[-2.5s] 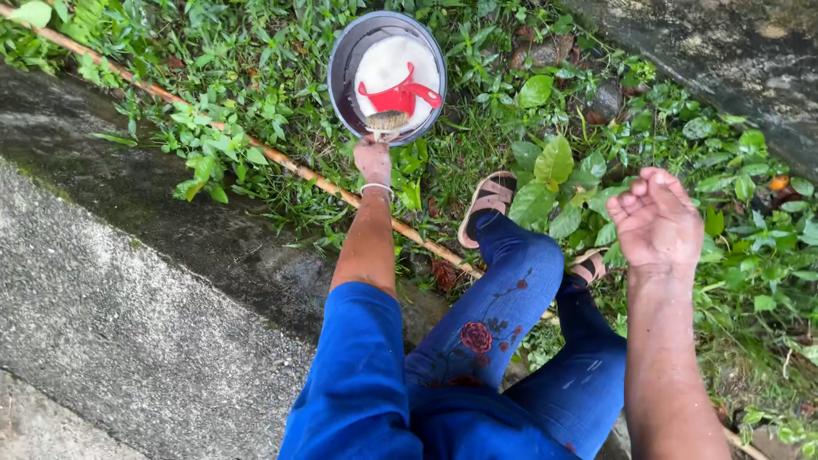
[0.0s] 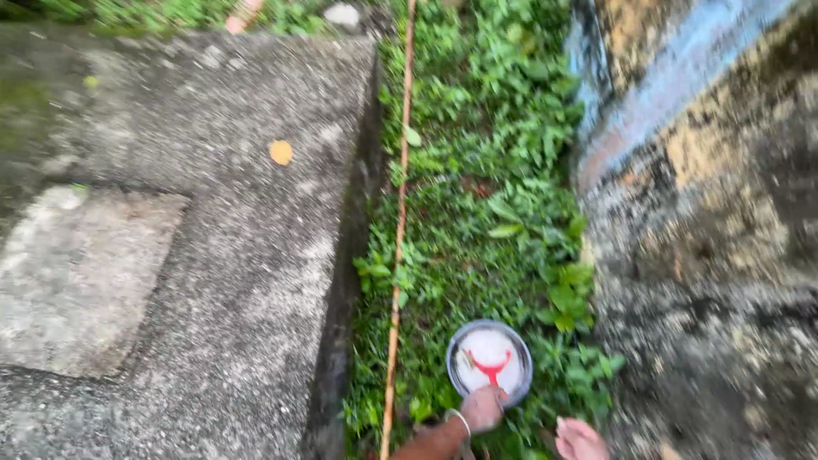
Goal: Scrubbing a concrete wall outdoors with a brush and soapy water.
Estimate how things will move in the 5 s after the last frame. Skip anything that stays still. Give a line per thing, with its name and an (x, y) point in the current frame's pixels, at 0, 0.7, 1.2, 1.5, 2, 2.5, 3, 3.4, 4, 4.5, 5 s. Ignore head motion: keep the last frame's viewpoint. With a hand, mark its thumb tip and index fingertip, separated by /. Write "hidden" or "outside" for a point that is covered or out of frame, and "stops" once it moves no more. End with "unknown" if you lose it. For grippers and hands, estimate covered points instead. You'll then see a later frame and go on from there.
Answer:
gray plastic bucket: (489, 364) (637, 181) stops
red plastic water dipper: (489, 364) (505, 242) (512, 268) (515, 271) (521, 269) (543, 279) (753, 302) (805, 311) (776, 186) (742, 232) (804, 149)
white scrub brush: (468, 362) (487, 243) (497, 264) (500, 267) (497, 257) (522, 258) (749, 261) (683, 281) (781, 177) (659, 194) (790, 161)
left hand: (490, 406)/(491, 404) (477, 289)/(480, 287) (491, 279)/(486, 272) (492, 282)/(490, 275) (482, 281)/(487, 270) (497, 284)/(503, 273) (719, 289)/(749, 288) (658, 299)/(667, 287) (766, 177)/(788, 176) (655, 192)/(663, 187) (780, 158)/(794, 154)

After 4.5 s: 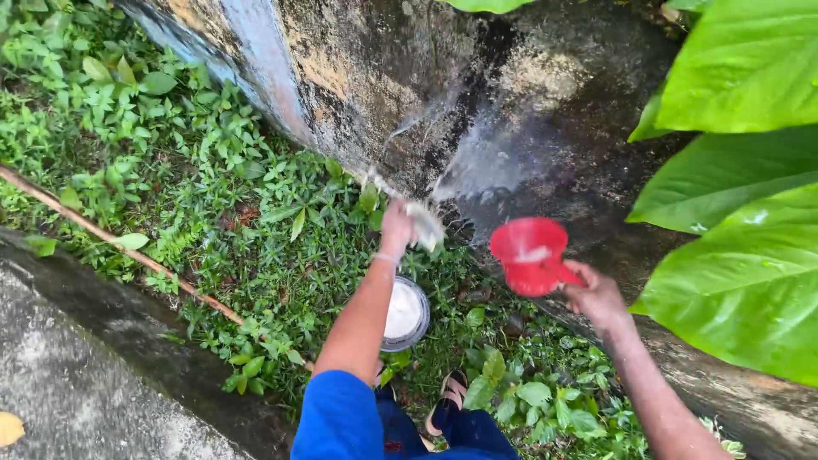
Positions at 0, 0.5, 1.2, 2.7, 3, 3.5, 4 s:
red plastic water dipper: (530, 256) (523, 174) (438, 295) (422, 251) stops
white scrub brush: (424, 226) (483, 130) (432, 248) (665, 163) (639, 174) (722, 168) (662, 179)
left hand: (414, 212)/(413, 199) (469, 123)/(474, 112) (426, 271)/(423, 249) (664, 173)/(635, 166) (631, 180)/(613, 177) (696, 170)/(666, 165) (648, 183)/(622, 180)
right hand: (561, 283)/(564, 257) (599, 187)/(590, 180) (457, 322)/(460, 311) (702, 197)/(696, 191) (678, 199)/(676, 196) (765, 201)/(754, 200) (696, 218)/(694, 220)

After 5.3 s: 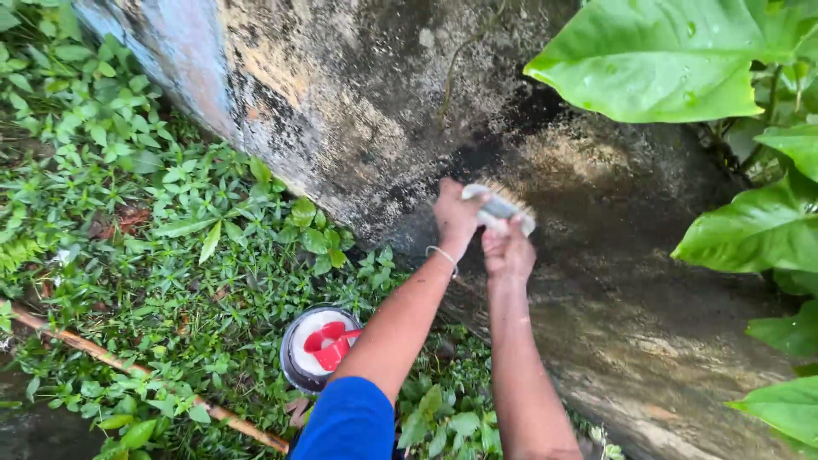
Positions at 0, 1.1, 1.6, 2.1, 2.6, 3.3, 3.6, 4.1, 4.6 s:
white scrub brush: (500, 208) (518, 174) (525, 149) (513, 138) (634, 219) (657, 227) (631, 209) (450, 181) (435, 159)
left hand: (492, 191)/(472, 188) (503, 153)/(481, 141) (513, 123)/(485, 116) (495, 116)/(470, 111) (634, 194)/(601, 164) (668, 227)/(639, 212) (641, 212)/(613, 204) (439, 166)/(425, 168) (433, 157)/(416, 155)
right hand: (528, 219)/(520, 215) (539, 184)/(524, 180) (558, 155)/(539, 151) (536, 154)/(517, 146) (609, 221)/(600, 203) (644, 249)/(633, 234) (627, 245)/(614, 232) (486, 206)/(482, 199) (462, 192)/(454, 180)

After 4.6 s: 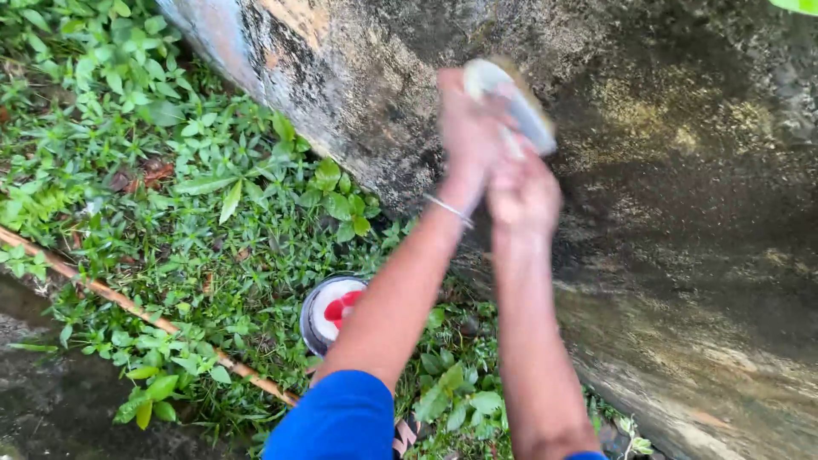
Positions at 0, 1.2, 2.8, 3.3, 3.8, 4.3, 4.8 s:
white scrub brush: (511, 106) (600, 218) hidden hidden hidden (770, 339) (706, 324)
left hand: (514, 99)/(493, 94) (585, 213)/(583, 208) (515, 227)/(494, 214) (467, 255)/(450, 247) (549, 252)/(530, 243) (771, 329)/(749, 311) (716, 311)/(704, 282)
right hand: (534, 153)/(524, 138) (606, 255)/(594, 241) unknown

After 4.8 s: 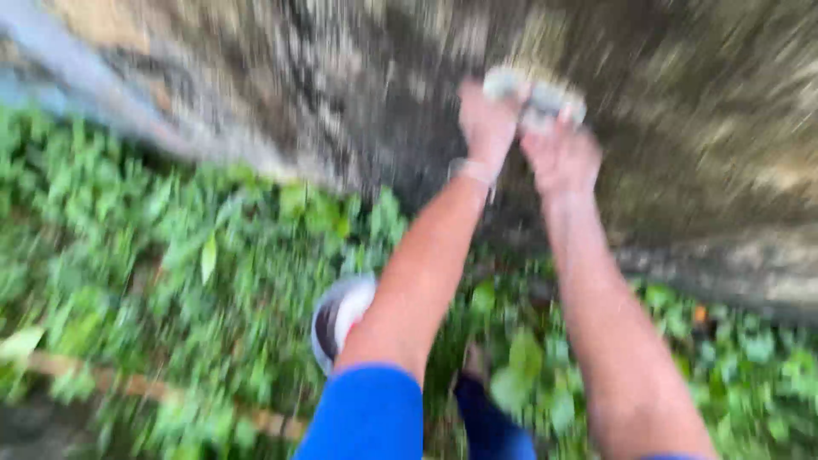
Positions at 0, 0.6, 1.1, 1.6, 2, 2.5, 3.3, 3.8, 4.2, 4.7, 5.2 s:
white scrub brush: (536, 97) (543, 95) (475, 145) (485, 147) (643, 74) (582, 134) outside outside outside outside outside
left hand: (517, 84)/(478, 81) (514, 80)/(497, 89) (464, 132)/(447, 140) (473, 136)/(448, 139) (599, 77)/(586, 83) (566, 113)/(547, 120) (742, 53)/(730, 36) (544, 125)/(549, 96) (437, 43)/outside (456, 89)/(458, 20) (437, 126)/(437, 79)
right hand: (566, 101)/(555, 105) (558, 93)/(544, 99) (498, 140)/(495, 146) (511, 148)/(506, 155) (676, 84)/(682, 89) (622, 129)/(627, 139) outside outside outside outside outside

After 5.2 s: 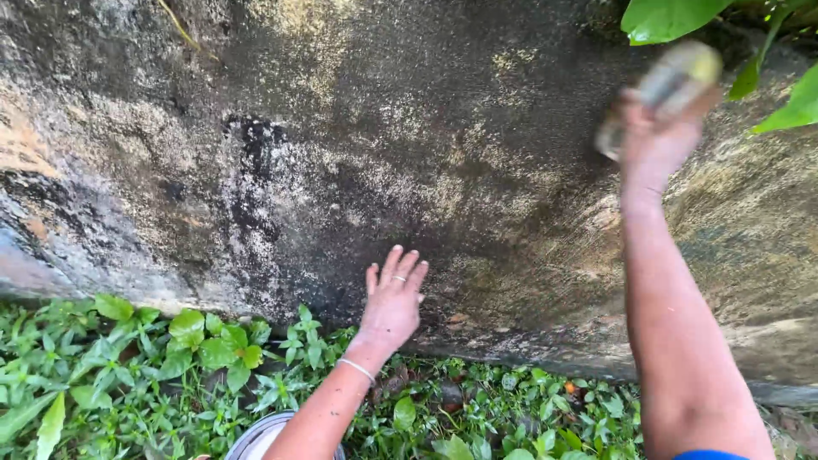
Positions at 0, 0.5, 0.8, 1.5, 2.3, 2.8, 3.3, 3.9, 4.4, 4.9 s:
white scrub brush: (662, 97) (624, 135) (628, 98) (458, 237) (422, 251) (399, 260) (405, 277) (478, 197) (426, 253) (386, 270)
left hand: (418, 297)/(424, 265) (440, 345)/(441, 316) (440, 338)/(439, 308) (455, 270)/(468, 238) (398, 264)/(401, 224) (396, 281)/(399, 263) (394, 297)/(398, 288) (452, 204)/(456, 187) (408, 276)/(419, 266) (374, 282)/(366, 281)
right hand: (628, 96)/(679, 91) (595, 150)/(658, 127) (605, 115)/(670, 93) (465, 251)/(470, 242) unknown

